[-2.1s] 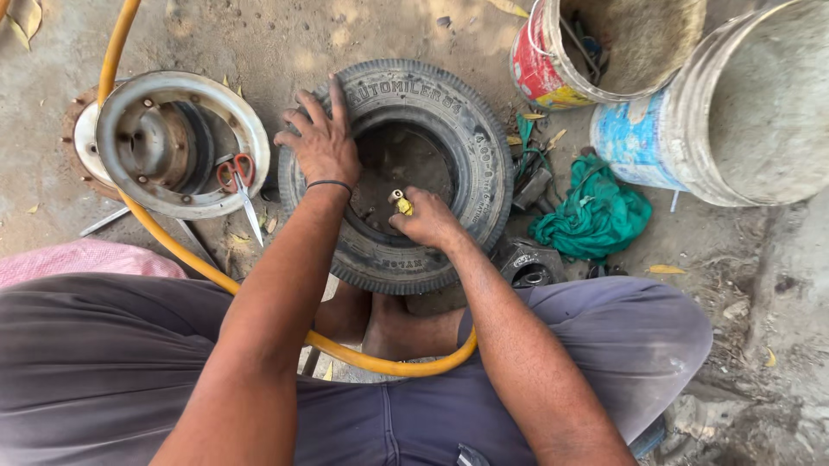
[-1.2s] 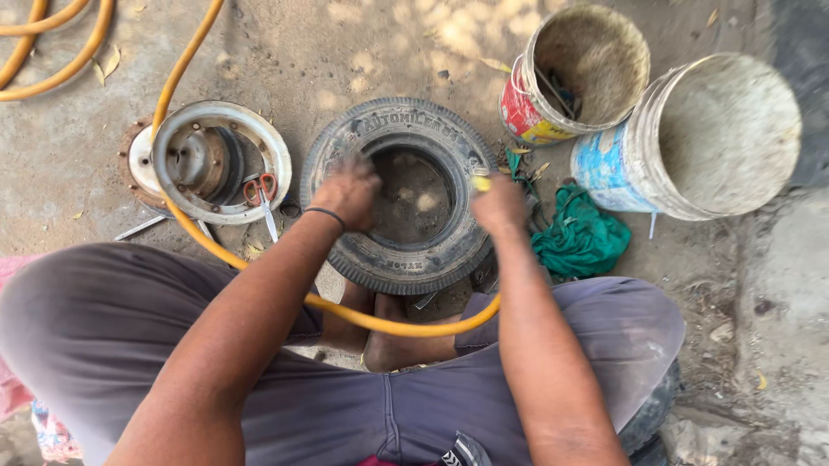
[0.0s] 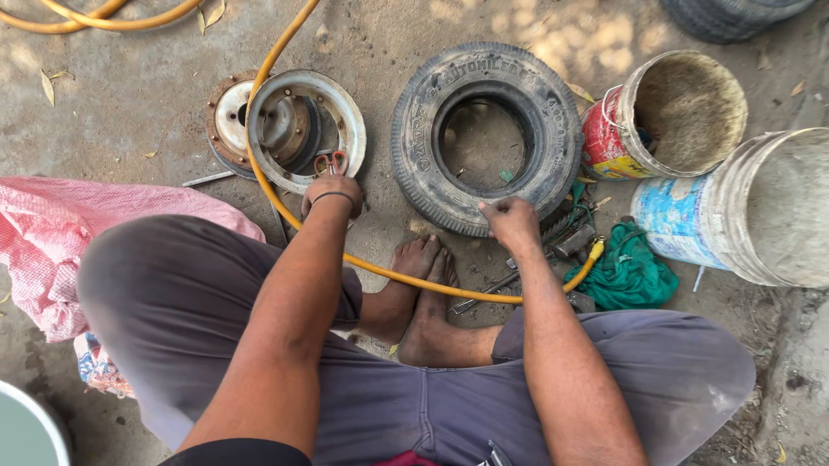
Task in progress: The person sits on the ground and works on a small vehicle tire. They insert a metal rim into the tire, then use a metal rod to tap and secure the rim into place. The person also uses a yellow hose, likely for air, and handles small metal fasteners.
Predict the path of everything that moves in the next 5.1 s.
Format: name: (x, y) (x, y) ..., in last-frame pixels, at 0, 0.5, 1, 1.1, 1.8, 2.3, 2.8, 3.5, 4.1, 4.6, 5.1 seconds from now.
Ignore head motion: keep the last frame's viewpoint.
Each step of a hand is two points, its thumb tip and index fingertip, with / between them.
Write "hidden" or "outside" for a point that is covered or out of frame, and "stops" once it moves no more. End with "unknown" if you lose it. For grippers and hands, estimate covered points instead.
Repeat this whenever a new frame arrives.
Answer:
white metal rim ring: (306, 132) (304, 132) (342, 153) (351, 148) (476, 189) (458, 182) (485, 156) (494, 143) (485, 139) (488, 133) (489, 141)
orange-handled scissors: (332, 166) (366, 233) stops
left hand: (354, 209)/(343, 196) (307, 107)/(303, 101) (315, 123)/(317, 120) (327, 118)/(329, 114) (438, 160)/(451, 138) (417, 149)/(436, 139) (427, 127)/(429, 123) (444, 114)/(441, 108) (437, 119)/(432, 108) (445, 111)/(435, 102) (450, 127)/(440, 103)
right hand: (481, 206)/(490, 214) (461, 207)/(474, 206) (451, 213)/(472, 185) (452, 219)/(474, 188) (527, 201)/(529, 184) (502, 205)/(509, 190) (518, 199)/(521, 194) (529, 195)/(526, 188) (510, 199)/(532, 176) (493, 209)/(512, 184) (494, 210)/(500, 198)

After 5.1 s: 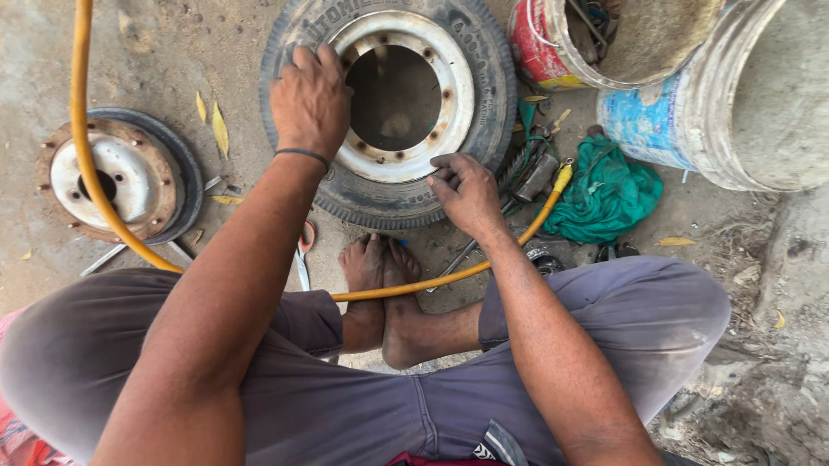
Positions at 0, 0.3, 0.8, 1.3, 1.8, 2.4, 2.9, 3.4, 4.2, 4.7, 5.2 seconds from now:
small black tire: (389, 104) (389, 104) (389, 104) (390, 104) (360, 119) stops
white metal rim ring: (398, 97) (397, 97) (388, 96) (392, 95) (361, 116) stops
metal-handled hammer: (530, 185) (530, 185) (530, 185) (530, 185) (543, 176) (551, 179) (650, 187) (395, 220) (348, 21) (311, 99) (656, 4)
left hand: (346, 89)/(319, 64) (361, 114)/(348, 57) (381, 151)/(378, 161) (378, 156)/(377, 162) (385, 179)/(369, 171) (243, 114)/(217, 100) (255, 118)/(231, 97) (239, 119)/(234, 94) (224, 111)/(219, 100) (170, 89)/(164, 70) (184, 80)/(183, 74)
right hand: (431, 181)/(435, 163) (431, 180)/(434, 165) (435, 182)/(437, 170) (465, 164)/(514, 148) (522, 162)/(559, 159) (536, 166)/(553, 170) (661, 217)/(674, 183) (393, 253)/(404, 268) (379, 112)/(388, 128) (335, 145)/(350, 153) outside

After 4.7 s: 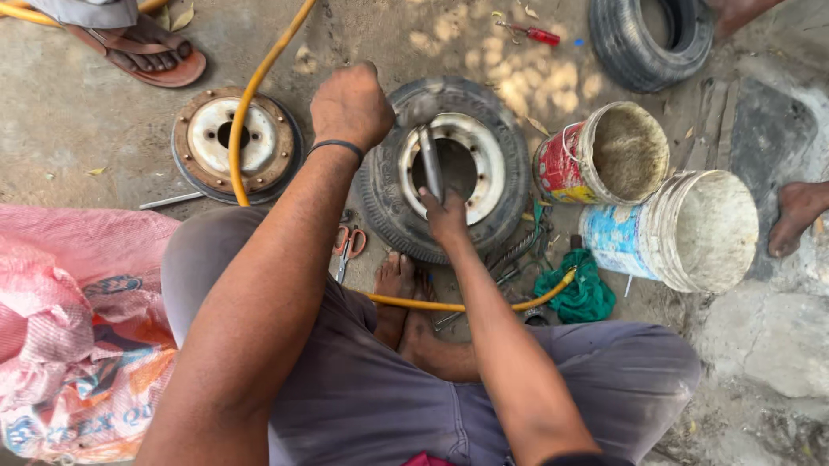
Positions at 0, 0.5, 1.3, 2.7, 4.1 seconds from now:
metal-handled hammer: (427, 145) (751, 86) (776, 162) outside (598, 216)
left hand: (368, 98)/(367, 88) (382, 97)/(376, 94) (392, 118)/(384, 108) (389, 97)/(376, 89) (405, 102)/(385, 90)
right hand: (420, 183)/(422, 195) (788, 117)/(733, 79) (711, 157)/(706, 143) outside/(823, 179) (556, 221)/(560, 233)

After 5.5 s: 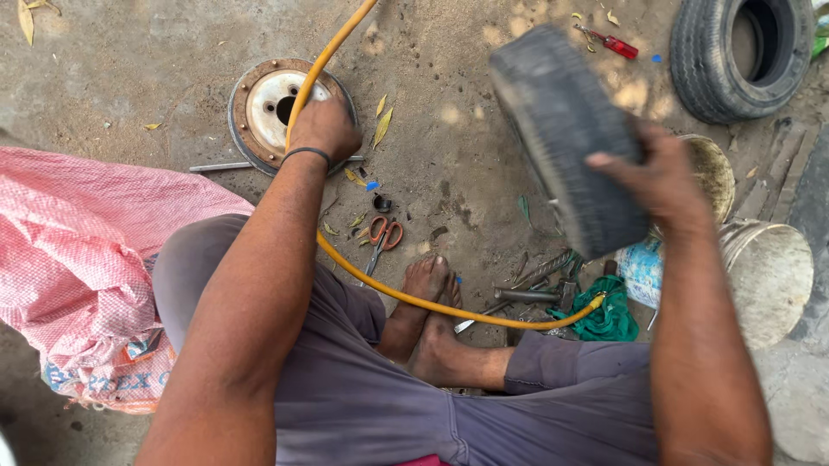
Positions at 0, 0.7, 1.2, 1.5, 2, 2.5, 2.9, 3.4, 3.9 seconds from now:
small black tire: (570, 140) (626, 166) (629, 184) (627, 182) (617, 190) (618, 199) (611, 198) (511, 162) (488, 152)
white metal rim ring: hidden (588, 172) (593, 178) (593, 176) (583, 189) (580, 199) (575, 195) (495, 192) (485, 161)
rusty studded wheel hub: (290, 115) (290, 115) (290, 118) (324, 118) (468, 151) (462, 150) (472, 153) (473, 166) (473, 166)
yellow air hose: (330, 251) (360, 257) (457, 277) stops
left hand: (346, 129)/(344, 127) (292, 176)/(269, 170) (306, 134)/(294, 129) (352, 130)/(336, 120) (437, 137)/(431, 122) (433, 169)/(423, 136) (470, 169)/(465, 137) (504, 67)/(487, 62) (425, 71)/(420, 84)
right hand: (595, 165)/(613, 129) (694, 180)/(690, 169) (689, 196)/(685, 186) (691, 193)/(682, 191) (687, 230)/(679, 223) (661, 251)/(656, 244) (657, 245)/(647, 237) (642, 215)/(614, 224) (569, 191)/(558, 188)

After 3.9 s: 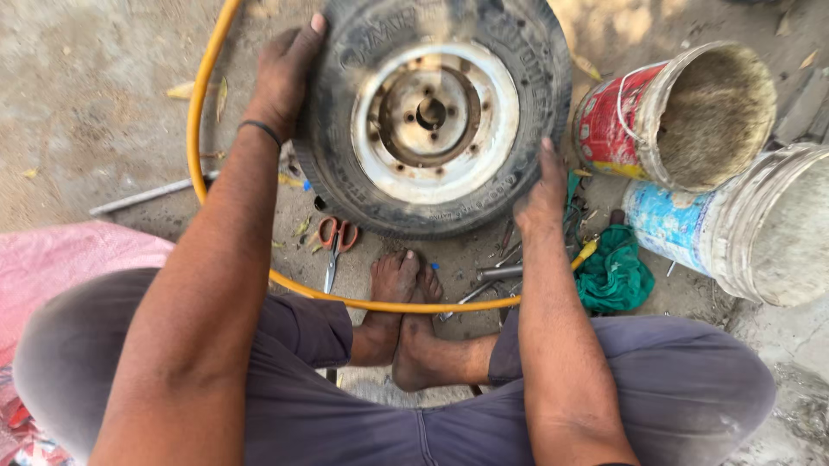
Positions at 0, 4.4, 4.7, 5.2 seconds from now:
small black tire: (431, 114) (429, 127) (415, 115) (415, 115)
left hand: (317, 25)/(328, 38) (364, 52)/(358, 25) (377, 129)/(357, 77) (374, 137)/(354, 87)
right hand: (547, 142)/(540, 132) (482, 148)/(543, 160) (502, 179)/(535, 164) (620, 230)/(628, 208)

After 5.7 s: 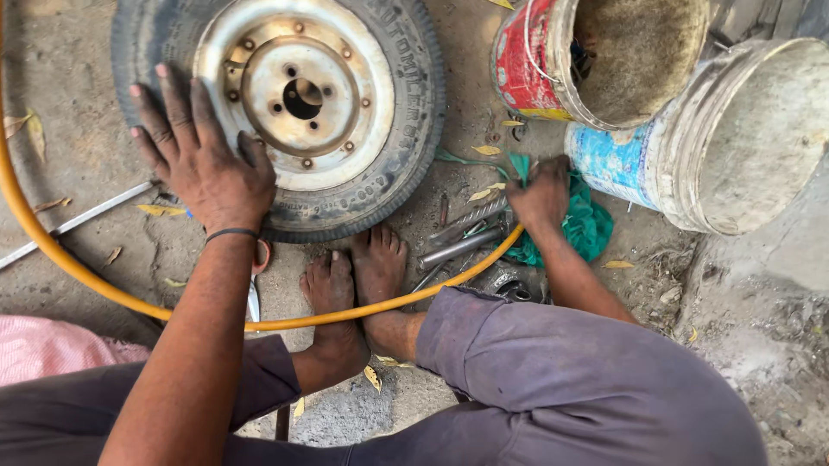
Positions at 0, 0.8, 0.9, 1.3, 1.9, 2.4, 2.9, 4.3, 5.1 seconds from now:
green cloth: (579, 227) (541, 238) (541, 238) (574, 221) (570, 205) stops
red and yellow bucket: (600, 62) (596, 45) (589, 42) (589, 42) (595, 28) (623, 47) stops
small metal fasteners: (516, 127) (516, 127) (516, 127) (516, 127) (516, 127) (516, 127) (524, 75) (523, 71) (222, 121)
left hand: (247, 138)/(194, 82) (244, 142)/(194, 82) (245, 142)/(194, 84) (245, 143)/(192, 89) (244, 142)/(190, 84) (244, 144)/(191, 85) (243, 145)/(189, 86) (238, 144)/(187, 84) (207, 120)/(127, 95)
right hand: (511, 176)/(542, 157) (525, 109)/(537, 89) (519, 118)/(530, 102) (501, 159)/(510, 159) (619, 21)/(638, 17) (533, 88)/(545, 70) (514, 80)/(517, 76) (518, 91)/(525, 81) (283, 137)/(283, 129)

